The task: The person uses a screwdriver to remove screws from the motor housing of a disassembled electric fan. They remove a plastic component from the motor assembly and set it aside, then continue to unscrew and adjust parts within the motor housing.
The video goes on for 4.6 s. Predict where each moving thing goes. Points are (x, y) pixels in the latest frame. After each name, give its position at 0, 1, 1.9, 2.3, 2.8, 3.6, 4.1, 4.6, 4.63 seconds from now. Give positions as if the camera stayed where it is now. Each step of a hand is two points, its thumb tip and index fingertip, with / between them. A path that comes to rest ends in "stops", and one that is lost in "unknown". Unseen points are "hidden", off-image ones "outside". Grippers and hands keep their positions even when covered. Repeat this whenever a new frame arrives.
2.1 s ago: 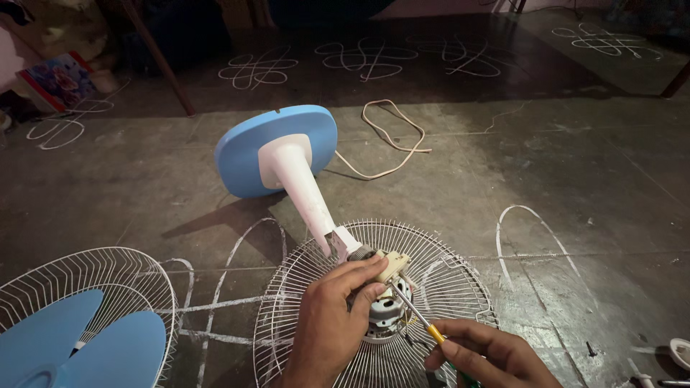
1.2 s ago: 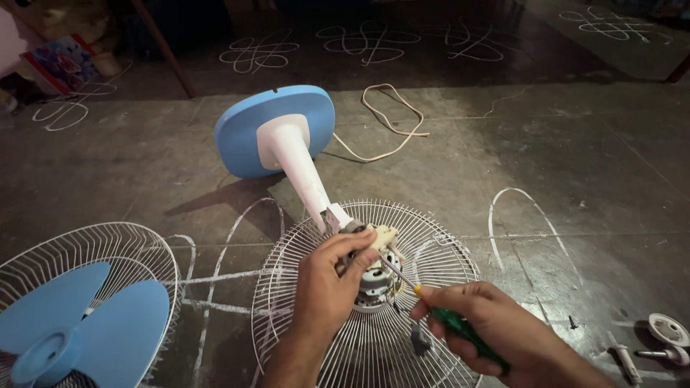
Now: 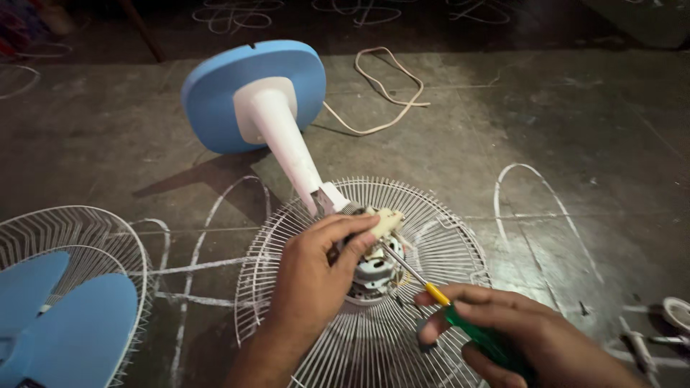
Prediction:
left hand: (371, 239)/(373, 219) (373, 236)/(376, 216) (377, 242)/(374, 218) (366, 234)/(373, 214) (364, 238)/(359, 217) (364, 236)/(360, 220) (364, 237)/(362, 224) (366, 233)/(343, 221) (366, 231)/(335, 220)
right hand: (471, 309)/(446, 303) (428, 310)/(431, 279) (433, 305)/(442, 290) (482, 306)/(466, 320) (463, 296)/(447, 305) (465, 296)/(434, 311) (449, 307)/(446, 309) (474, 303)/(445, 318) (470, 300)/(442, 316)

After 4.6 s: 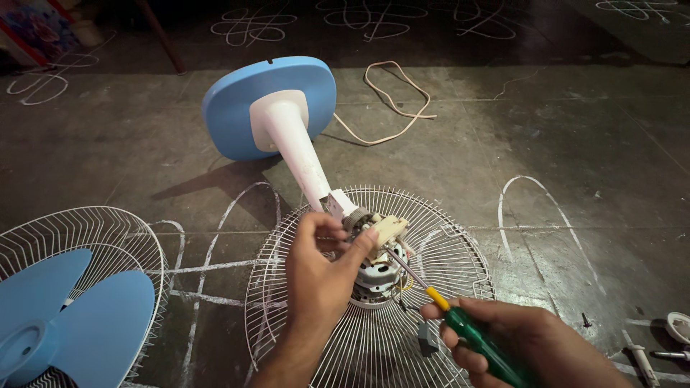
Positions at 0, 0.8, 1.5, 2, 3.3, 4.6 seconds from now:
left hand: (373, 236)/(343, 225) (379, 307)/(331, 238) (392, 307)/(362, 230) stops
right hand: (470, 305)/(443, 320) (444, 311)/(440, 309) (455, 309)/(445, 312) (440, 320)/(439, 303) (435, 321)/(435, 296) (449, 305)/(449, 317)

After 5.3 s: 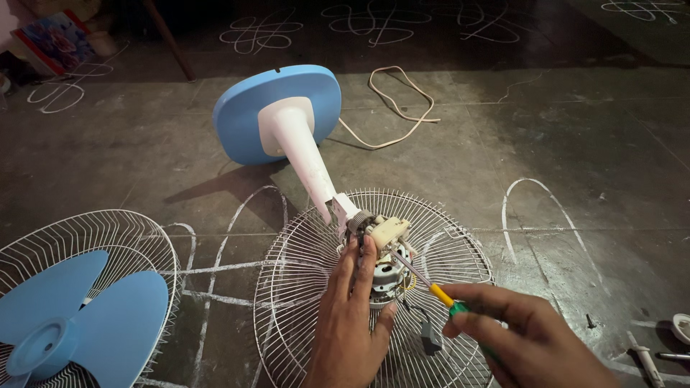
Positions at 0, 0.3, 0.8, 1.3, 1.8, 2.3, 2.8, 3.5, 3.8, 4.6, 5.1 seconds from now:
right hand: (460, 316)/(451, 298) (459, 337)/(454, 300) (466, 294)/(443, 318) (450, 323)/(454, 307) (469, 297)/(435, 312) (446, 323)/(439, 298) (463, 297)/(449, 321) (462, 306)/(443, 289) (448, 326)/(449, 290) (443, 318)/(454, 296) (463, 289)/(451, 314)

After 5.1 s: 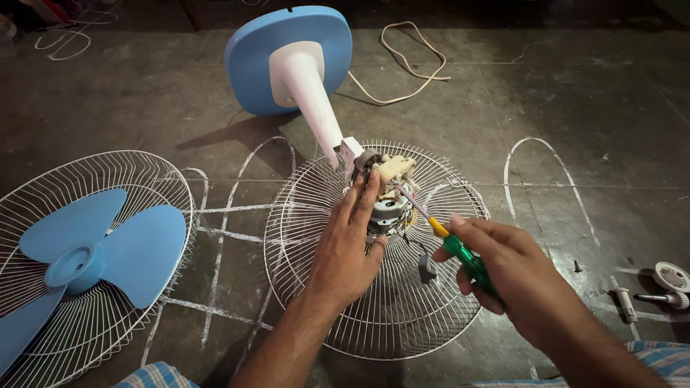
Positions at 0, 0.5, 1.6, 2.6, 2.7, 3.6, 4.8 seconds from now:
left hand: (388, 241)/(371, 170) (388, 241)/(371, 169) (387, 241)/(371, 170) (392, 239)/(392, 174) (392, 238)/(394, 173) (400, 242)/(398, 179) (399, 239)/(393, 177)
right hand: (460, 225)/(447, 250) (438, 250)/(449, 226) (440, 258)/(447, 231) (461, 230)/(449, 233) (459, 234)/(446, 230) (445, 247)/(446, 232) (462, 234)/(447, 240)

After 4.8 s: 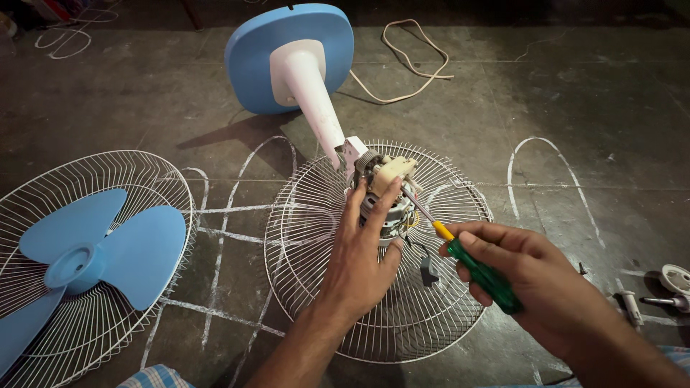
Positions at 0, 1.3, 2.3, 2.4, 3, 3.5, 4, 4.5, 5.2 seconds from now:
green and yellow screwdriver: (446, 234) (449, 234) (447, 238) (447, 238) (448, 237) (455, 239) (458, 242) (452, 251) (483, 223)
small metal screw: hidden hidden hidden hidden hidden hidden (405, 201) (391, 206) (392, 199)
left hand: (402, 243)/(396, 179) (402, 253)/(359, 181) (402, 248)/(382, 175) (402, 248)/(382, 175) (405, 247)/(400, 178) (407, 243)/(408, 182) (398, 224)/(403, 189) (387, 216)/(388, 195) (393, 207)/(386, 192)
right hand: (467, 237)/(451, 243) (475, 238)/(460, 240) (466, 249)/(458, 249) (456, 250)/(451, 245) (447, 266)/(455, 243) (453, 264)/(462, 245) (461, 270)/(463, 247) (464, 277)/(465, 257) (502, 223)/(473, 241)

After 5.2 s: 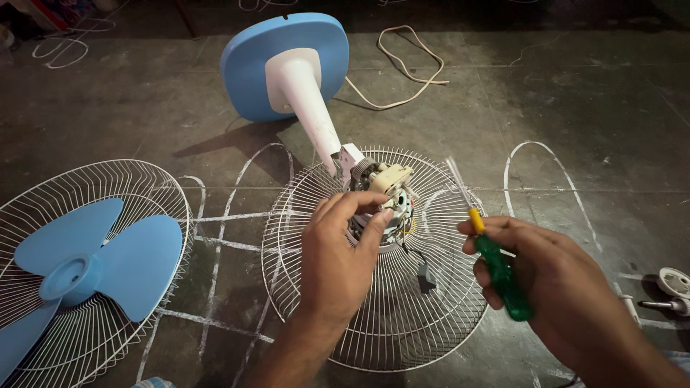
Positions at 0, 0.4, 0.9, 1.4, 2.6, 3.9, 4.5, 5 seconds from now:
green and yellow screwdriver: (479, 227) (523, 235) (517, 243) (506, 247) (573, 270) (580, 255) (510, 257) (430, 260)
small metal screw: (387, 206) (414, 212) (441, 235) (449, 253) hidden hidden hidden (555, 295)
left hand: (389, 214)/(382, 199) (408, 217)/(407, 214) (428, 225)/(433, 254) (438, 236)/(449, 271) (392, 225)/(416, 252) (372, 223)/(388, 241) (407, 206)/(356, 158) (387, 214)/(360, 162)
right hand: (498, 228)/(469, 246) (484, 241)/(475, 246) (472, 255)/(463, 242) (466, 262)/(459, 255) (562, 293)/(564, 291) (558, 266)/(570, 278) (507, 234)/(492, 247) (424, 258)/(416, 257)

